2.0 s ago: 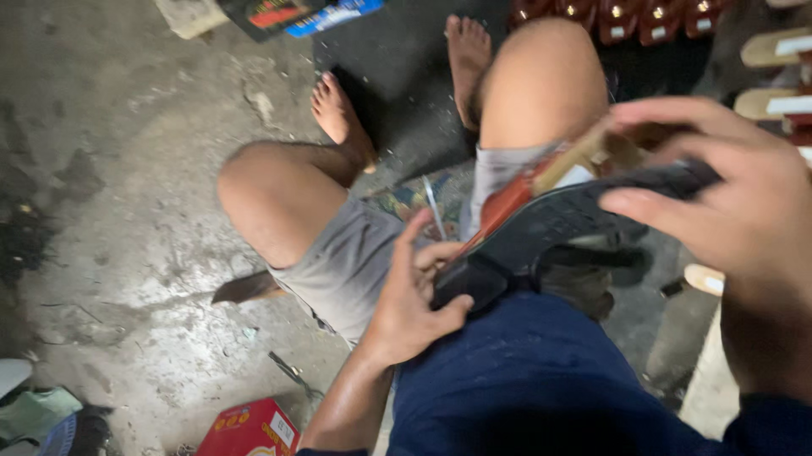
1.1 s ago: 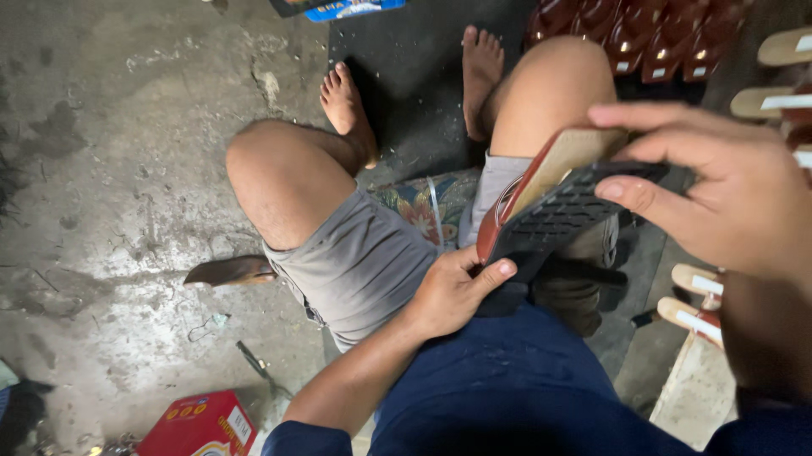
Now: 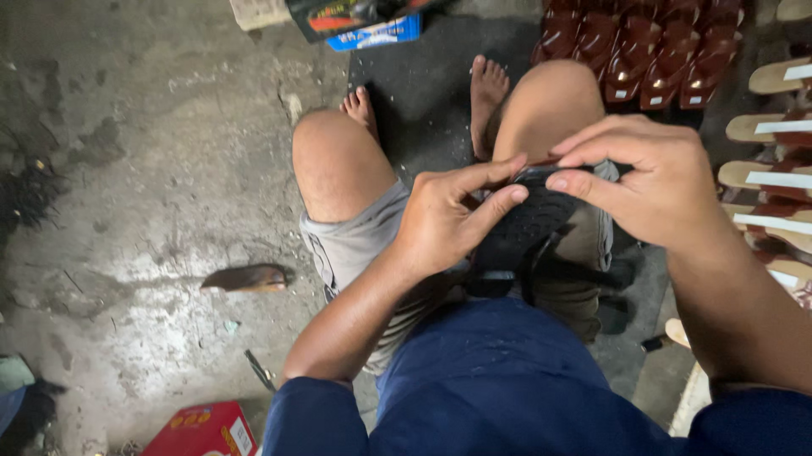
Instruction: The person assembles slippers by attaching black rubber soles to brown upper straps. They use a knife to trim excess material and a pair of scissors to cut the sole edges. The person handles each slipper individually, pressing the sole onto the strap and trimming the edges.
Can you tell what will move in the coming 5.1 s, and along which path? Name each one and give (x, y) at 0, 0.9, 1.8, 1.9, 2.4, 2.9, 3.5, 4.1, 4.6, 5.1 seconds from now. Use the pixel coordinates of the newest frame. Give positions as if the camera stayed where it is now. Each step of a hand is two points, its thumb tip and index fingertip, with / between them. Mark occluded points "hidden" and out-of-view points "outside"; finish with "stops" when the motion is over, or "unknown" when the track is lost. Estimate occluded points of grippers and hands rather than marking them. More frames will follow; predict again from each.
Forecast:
brown slipper with black sole: (523, 225) (511, 225) (503, 183) (511, 177) (531, 187) (426, 194) (536, 215) (510, 247) (470, 244) (493, 265)
black hammer: (581, 272) (581, 272) (581, 272) (581, 272) (581, 272) (581, 272) (581, 272) (569, 278) (564, 281) (608, 290)
left hand: (521, 193)/(521, 156) (491, 193)/(493, 178) (471, 198)/(461, 160) (515, 192)/(514, 147) (528, 189)/(518, 174) (550, 214)/(545, 201) (525, 229)/(513, 215) (517, 263)/(489, 215) (433, 212)/(424, 167) (500, 276)/(481, 225)
right hand: (553, 178)/(562, 157) (558, 194)/(569, 181) (561, 209)/(585, 163) (559, 202)/(583, 153) (562, 199)/(580, 171) (547, 232)/(562, 195) (563, 236)/(557, 200) (540, 261)/(521, 222) (584, 309)/(552, 269) (565, 297)/(568, 267)

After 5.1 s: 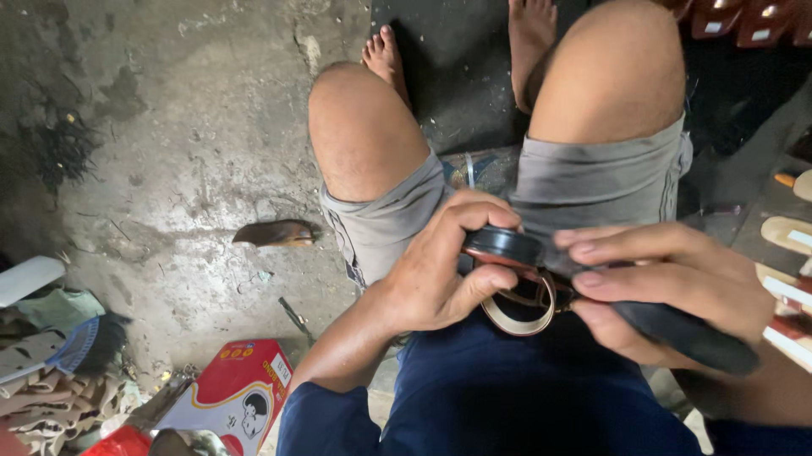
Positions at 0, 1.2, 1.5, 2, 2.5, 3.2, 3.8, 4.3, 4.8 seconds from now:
brown slipper with black sole: (507, 266) (489, 250) (537, 246) (581, 203) (571, 124) (523, 201) (517, 207) (504, 208) (499, 233)
black hammer: (641, 314) (594, 284) (662, 221) (678, 222) (695, 222) (632, 295) (626, 296) (623, 277) (631, 297)
left hand: (514, 280)/(499, 218) (510, 272)/(482, 208) (470, 271)/(428, 218) (474, 218)/(495, 182) (503, 205)/(507, 180) (526, 278)/(511, 145) (514, 284)/(509, 149) (507, 272)/(468, 129) (518, 286)/(494, 148)
right hand: (588, 309)/(596, 280) (527, 261)/(538, 249) (625, 244)/(635, 209) (688, 227)/(705, 183) (624, 215)/(668, 157) (575, 293)/(573, 271) (563, 291)/(565, 276) (563, 277)/(563, 262) (563, 296)/(564, 278)

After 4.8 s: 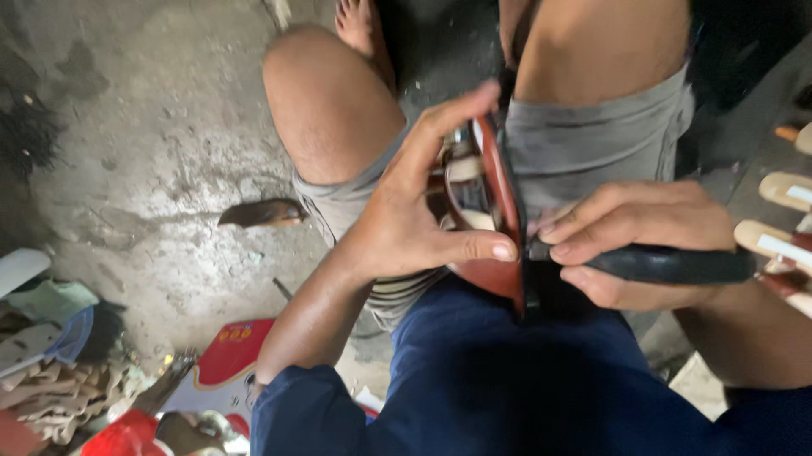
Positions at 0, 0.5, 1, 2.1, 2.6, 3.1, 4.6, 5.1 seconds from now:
brown slipper with black sole: (492, 203) (502, 230) (504, 241) (497, 234) (507, 256) (459, 209) (472, 186) (496, 188)
black hammer: (641, 263) (688, 303) (710, 300) (661, 269) (621, 270) (614, 274) (625, 245) (609, 308)
left hand: (516, 259)/(483, 104) (528, 289)/(517, 158) (530, 281)/(526, 183) (527, 281)/(541, 190) (520, 285)/(545, 232) (512, 286)/(540, 248) (527, 250)/(531, 173) (512, 237)/(451, 116)
right hand: (566, 268)/(567, 249) (579, 292)/(584, 281) (589, 289)/(598, 282) (584, 279)/(583, 262) (561, 287)/(561, 276) (563, 296)/(560, 279) (560, 283)/(548, 237) (548, 297)/(566, 262)

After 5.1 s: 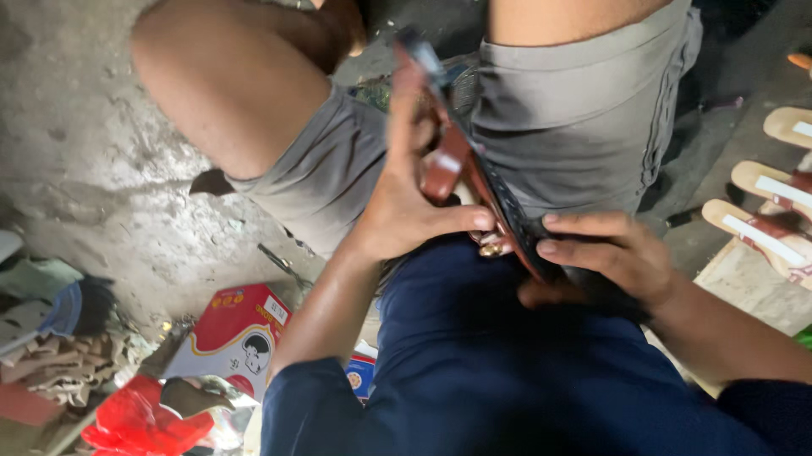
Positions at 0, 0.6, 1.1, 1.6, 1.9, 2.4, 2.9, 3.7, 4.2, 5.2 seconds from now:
brown slipper with black sole: (469, 165) (485, 165) (478, 168) (469, 201) (463, 200) (466, 214) (483, 209) (485, 201) outside (491, 142)
black hammer: (596, 289) (625, 258) (626, 241) (630, 235) (629, 249) (617, 229) (642, 197) (622, 217) hidden hidden
left hand: (490, 219)/(414, 83) (516, 262)/(483, 126) (509, 249)/(489, 134) (484, 236)/(426, 62) (507, 250)/(480, 124) (502, 250)/(488, 136) (500, 211)/(503, 108) (489, 210)/(462, 73) (481, 161)/(494, 106) (428, 180)/(451, 109)
right hand: (532, 278)/(550, 241) (553, 275)/(553, 259) (554, 264)/(552, 245) (569, 270)/(562, 252) (564, 281)/(560, 263) (559, 269)/(548, 251) (582, 233)/(573, 214) (593, 228)/(560, 175) (588, 158)/(570, 93) (508, 219)/(491, 203)

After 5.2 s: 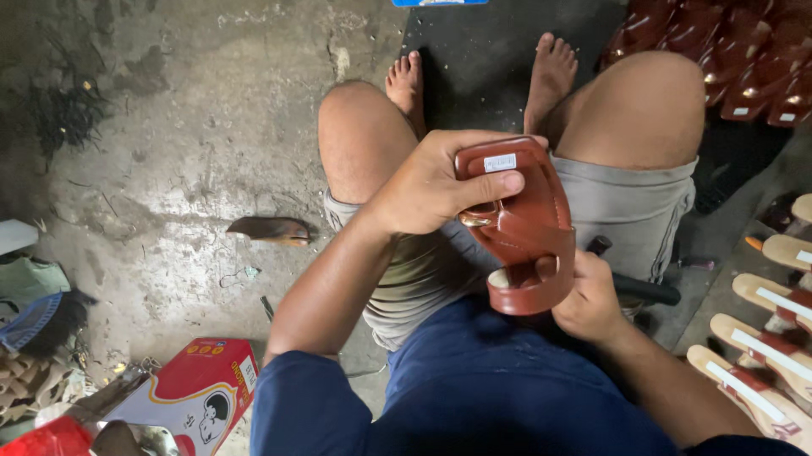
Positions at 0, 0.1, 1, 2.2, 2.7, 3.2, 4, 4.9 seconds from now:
brown slipper with black sole: (520, 222) (520, 234) (573, 118) hidden hidden (635, 24) stops
green-handled scissors: hidden hidden hidden outside outside outside outside (659, 174)
black rubber sole: hidden hidden hidden hidden hidden hidden outside (537, 155)
left hand: (519, 186)/(542, 147) (519, 183)/(541, 152) (374, 17)/outside (423, 13)/outside (430, 11)/outside outside outside (551, 184)/(553, 139)
right hand: (539, 267)/(526, 253) (534, 274)/(527, 260) (594, 125)/(586, 123) unknown

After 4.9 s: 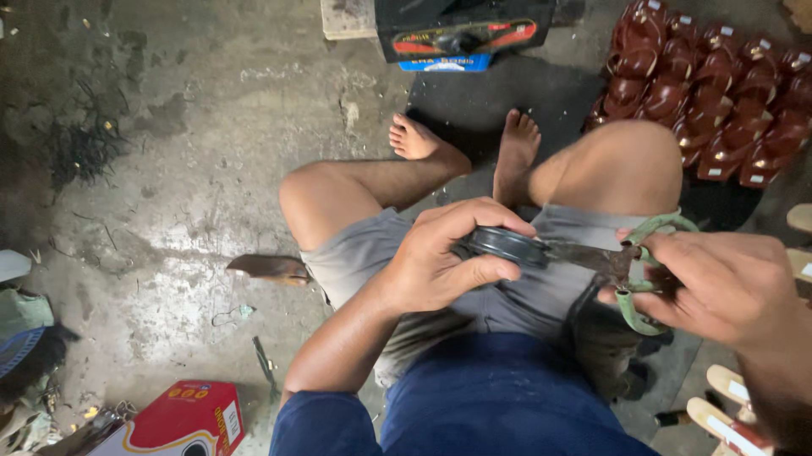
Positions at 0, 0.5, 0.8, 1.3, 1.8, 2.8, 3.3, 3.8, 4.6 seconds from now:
green-handled scissors: (627, 266) (674, 262) (597, 239) (584, 281) (593, 284) (630, 327) (734, 147) (565, 1) (591, 29)
black rubber sole: (505, 248) (487, 214) (481, 158) (478, 237) (473, 258) (379, 249) (472, 215) (435, 135) outside
left hand: (518, 279)/(521, 233) (471, 175)/(465, 150) (523, 256)/(508, 208) (458, 208)/(458, 191) (495, 272)/(487, 223) (503, 277)/(557, 224) (490, 238)/(484, 174) (318, 86)/(318, 64) outside
right hand: (606, 291)/(635, 239) (646, 279)/(670, 238) (543, 275)/(563, 235) (550, 312)/(566, 271) (574, 298)/(593, 265) (644, 357)/(632, 304) (681, 162)/(700, 143) (572, 21)/(588, 15) outside

